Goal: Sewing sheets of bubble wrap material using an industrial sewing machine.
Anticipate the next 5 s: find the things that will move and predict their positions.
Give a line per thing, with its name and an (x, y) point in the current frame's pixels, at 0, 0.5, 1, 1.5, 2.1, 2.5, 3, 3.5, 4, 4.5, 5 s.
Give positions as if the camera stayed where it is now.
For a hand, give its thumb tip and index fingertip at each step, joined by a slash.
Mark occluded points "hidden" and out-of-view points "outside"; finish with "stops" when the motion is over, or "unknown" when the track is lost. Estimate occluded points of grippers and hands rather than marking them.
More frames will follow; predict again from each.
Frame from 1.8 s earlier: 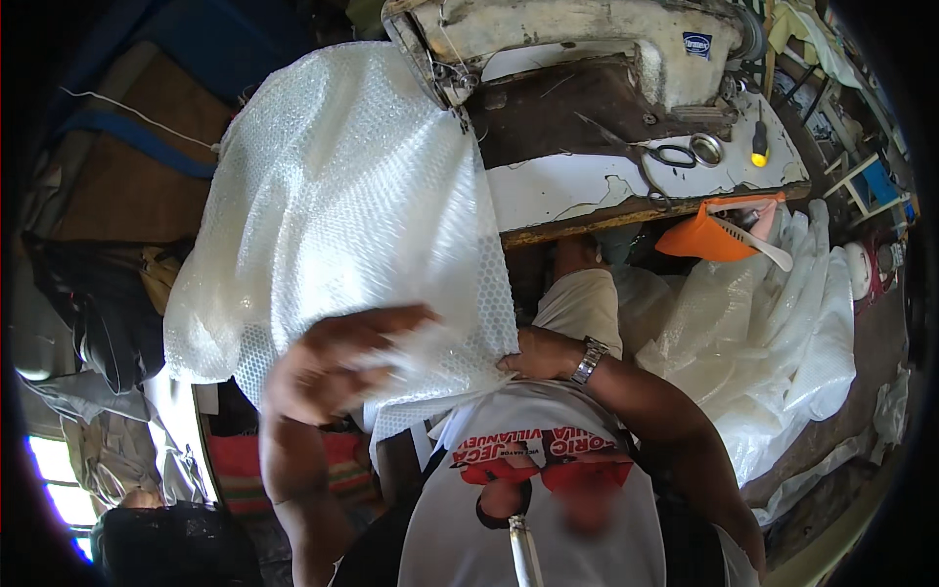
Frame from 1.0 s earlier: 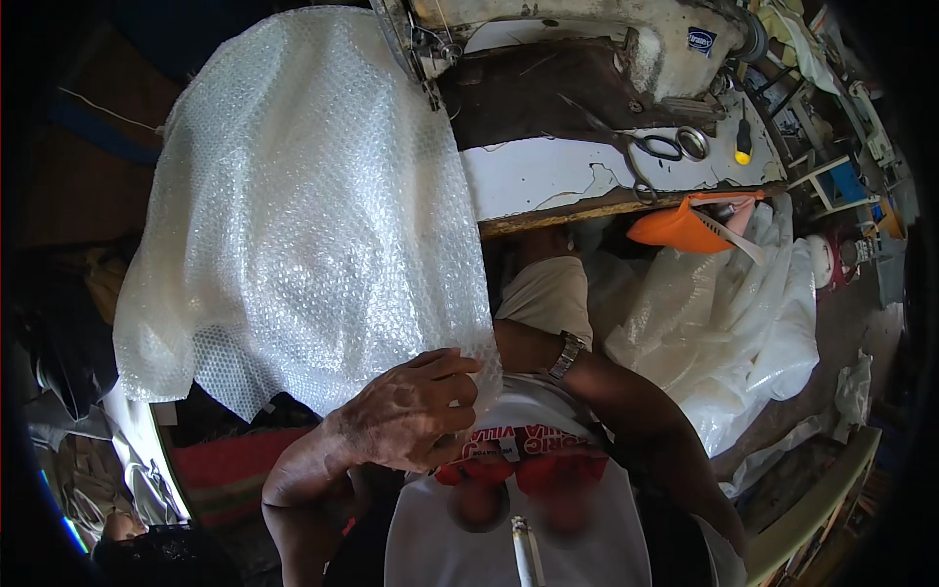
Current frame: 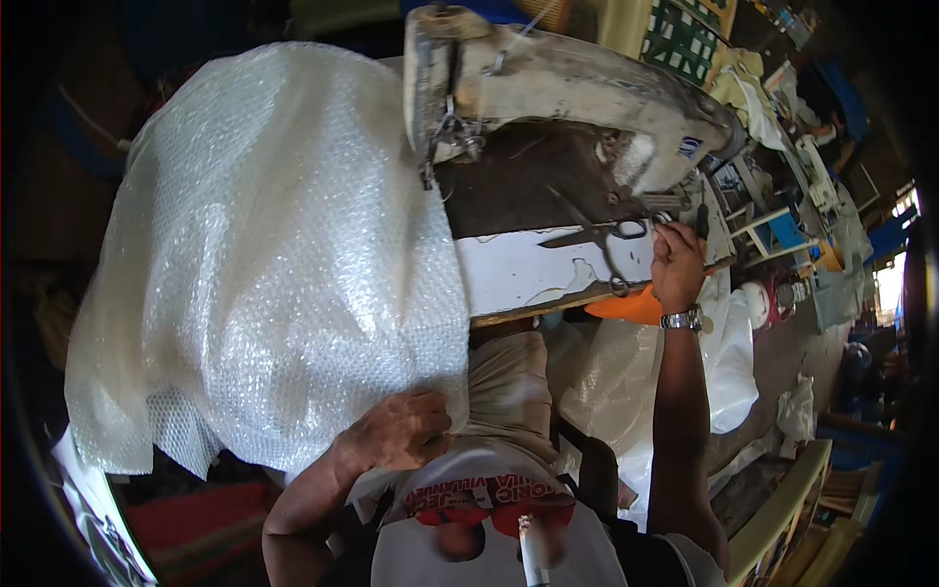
large translucent bubble wrap sheet: (279, 264) (300, 267) (289, 271) (286, 270) (268, 256) (272, 245) (270, 229) (263, 218) (275, 267) (291, 283) (271, 251)
left hand: (442, 441)/(436, 433) (445, 494)/(443, 484) (430, 408)/(432, 398) (427, 136)/(433, 119) (407, 156)/(423, 136) (404, 146)/(413, 133) (396, 116)/(390, 109) (393, 95)/(385, 93) (338, 134)/(333, 105) (179, 278)/(140, 275) (145, 125)/(133, 108)
right hand: (658, 242)/(657, 226) (476, 219)/(437, 199) (476, 328)/(452, 301) (476, 323)/(453, 305) (467, 320)/(445, 306) (465, 298)/(442, 286) (455, 259)/(434, 247) (449, 233)/(428, 218) (475, 259)/(457, 234) (412, 455)/(396, 452) (419, 481)/(392, 486)

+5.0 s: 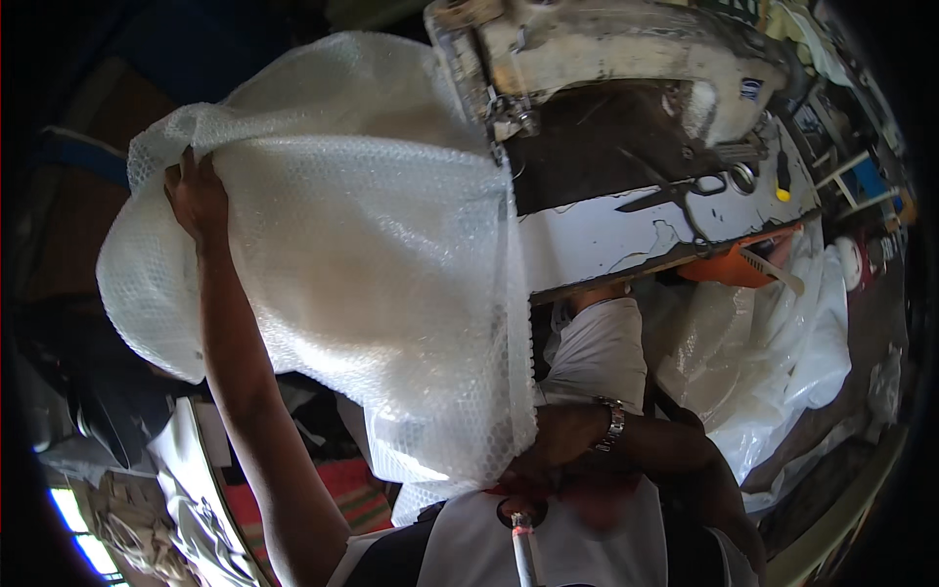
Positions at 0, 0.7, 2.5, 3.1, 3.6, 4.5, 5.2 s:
large translucent bubble wrap sheet: (352, 249) (346, 247) (369, 265) (364, 259) (368, 267) (367, 254) (356, 242)
left hand: (210, 165)/(194, 154) (275, 301)/(273, 290) (545, 378)/(567, 339) (542, 360)/(533, 351) (436, 187)/(428, 179) (471, 145)/(476, 124) (449, 112)/(447, 99)
right hand: (503, 451)/(480, 457) (500, 420)/(493, 410) (532, 392)/(538, 384) (524, 239)/(505, 207) (551, 295)/(525, 280) (548, 306)/(527, 293) (534, 249)/(509, 240)

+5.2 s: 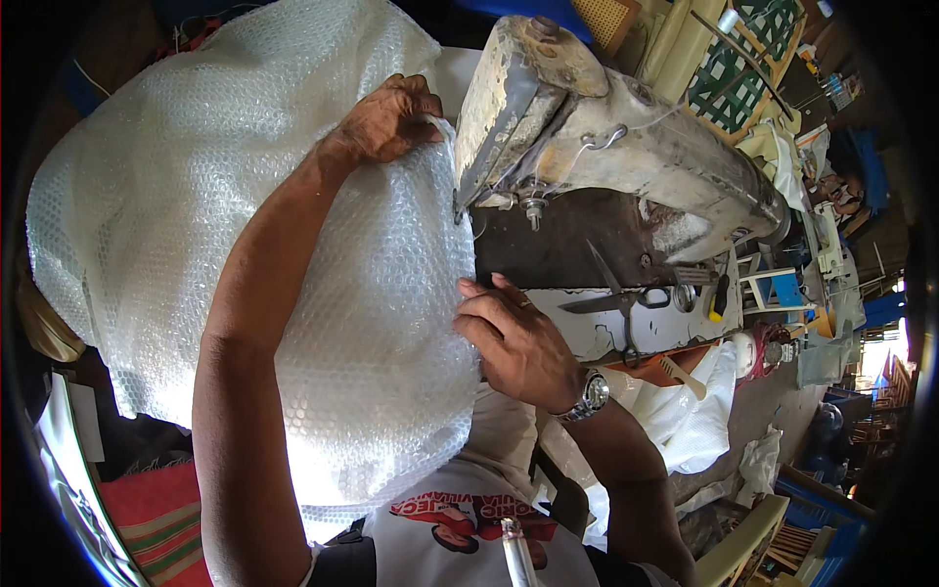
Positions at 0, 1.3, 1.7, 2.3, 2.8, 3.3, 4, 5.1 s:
large translucent bubble wrap sheet: (271, 249) (268, 289) (247, 294) (280, 336) (295, 295) (299, 305) (298, 292) (278, 303)
left hand: (433, 138)/(438, 122) (214, 431)/(225, 447) (186, 379)/(197, 369) (75, 220)/(72, 208) (185, 396)/(177, 383) (414, 405)/(430, 391) (421, 401)/(428, 380) (446, 404)/(458, 389)
right hand: (483, 340)/(459, 325) (478, 446)/(473, 439) (416, 450)/(421, 469) (457, 516)/(434, 506) (430, 455)/(437, 451) (483, 501)/(478, 487) (681, 315)/(683, 299) (502, 287)/(468, 259)

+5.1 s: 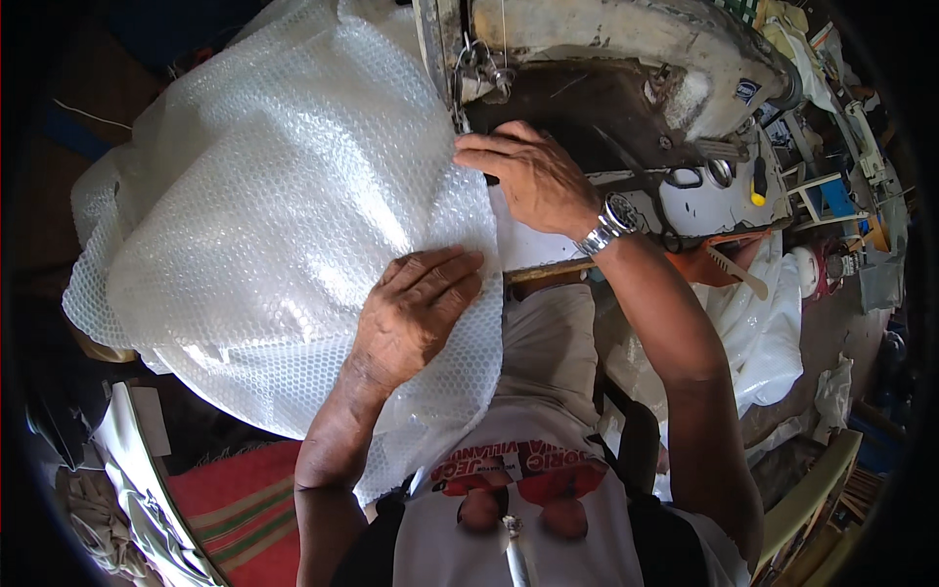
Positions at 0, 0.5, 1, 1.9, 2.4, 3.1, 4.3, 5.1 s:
large translucent bubble wrap sheet: (293, 235) (292, 247) (236, 290) (284, 203) (285, 190) (293, 208) (296, 229) (300, 207)
left hand: (465, 298)/(474, 278) (431, 181)/(432, 176) (337, 102)/(338, 91) (416, 73)/(417, 59) (398, 45)/(403, 31) (252, 180)/(240, 191) (398, 222)/(369, 146) (417, 217)/(430, 167)
right hand: (505, 174)/(463, 154) (505, 294)/(491, 262) (463, 333)/(431, 307) (474, 281)/(471, 236) (460, 234)/(460, 187) (499, 255)/(502, 245) (454, 360)/(482, 359) (711, 226)/(711, 201)

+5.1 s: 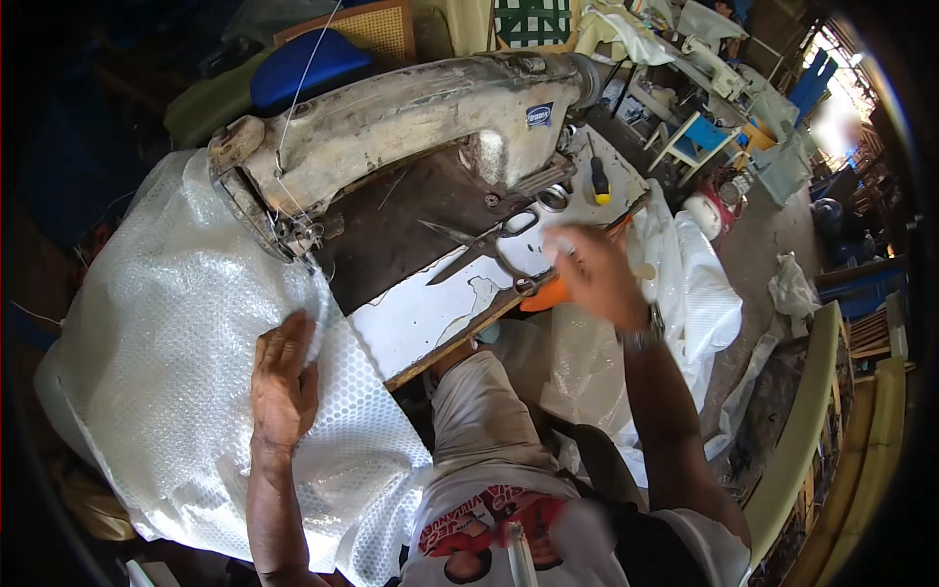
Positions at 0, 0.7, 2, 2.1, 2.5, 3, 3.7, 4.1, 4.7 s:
large translucent bubble wrap sheet: (220, 374) (205, 390) (209, 372) (210, 375) (213, 370) (228, 366) (210, 371) (208, 372) (208, 380)
left hand: (307, 357)/(299, 315) (310, 364)/(313, 338) (300, 328)/(303, 289) (298, 329)/(302, 294) (317, 310)/(318, 294) (338, 311)/(336, 297) (326, 353)/(317, 311) (329, 345)/(316, 303) (326, 337)/(311, 294)
right hand: (548, 255)/(542, 233) (347, 289)/(308, 277) (345, 316)/(326, 286) (346, 313)/(327, 285) (345, 312)/(339, 283) (378, 357)/(361, 329) (347, 337)/(329, 301) (344, 330)/(329, 292) (341, 323)/(328, 286)

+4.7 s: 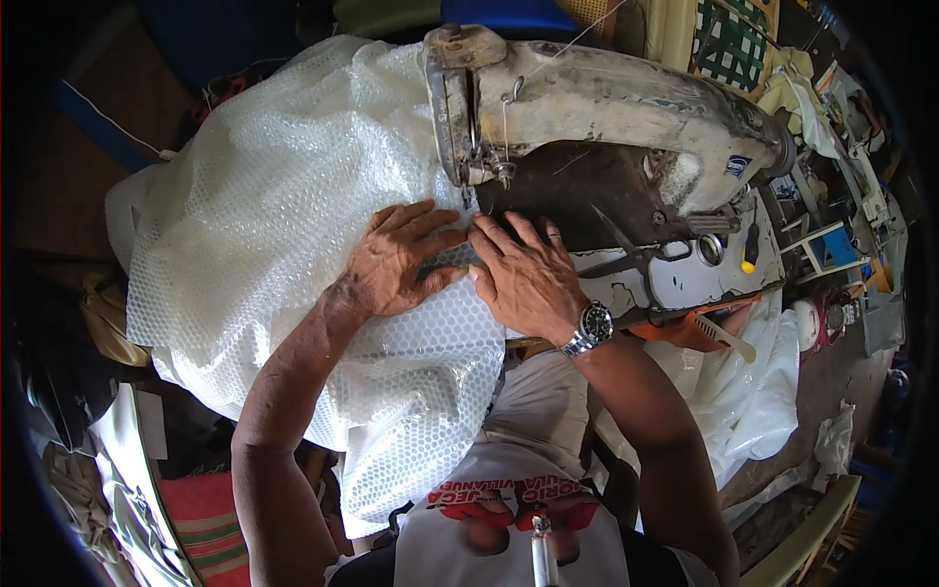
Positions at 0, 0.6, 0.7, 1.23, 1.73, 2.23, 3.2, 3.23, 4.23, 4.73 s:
large translucent bubble wrap sheet: (311, 264) (301, 268) (303, 266) (301, 260) (303, 261) (300, 264) (329, 238) (329, 238) (315, 262) (314, 285)
left hand: (457, 277)/(460, 230) (461, 296)/(460, 239) (463, 300)/(462, 243) (458, 296)/(458, 241) (458, 296)/(456, 237) (458, 293)/(457, 236) (462, 293)/(461, 230) (461, 293)/(460, 230) (457, 272)/(452, 212) (227, 347)/(199, 342)
right hand: (479, 271)/(480, 230) (480, 281)/(481, 243) (484, 285)/(483, 249) (480, 216)/(474, 206) (478, 206)/(480, 199) (493, 212)/(488, 193) (488, 267)/(480, 233) (488, 267)/(480, 233) (484, 254)/(484, 212) (487, 430)/(499, 420)

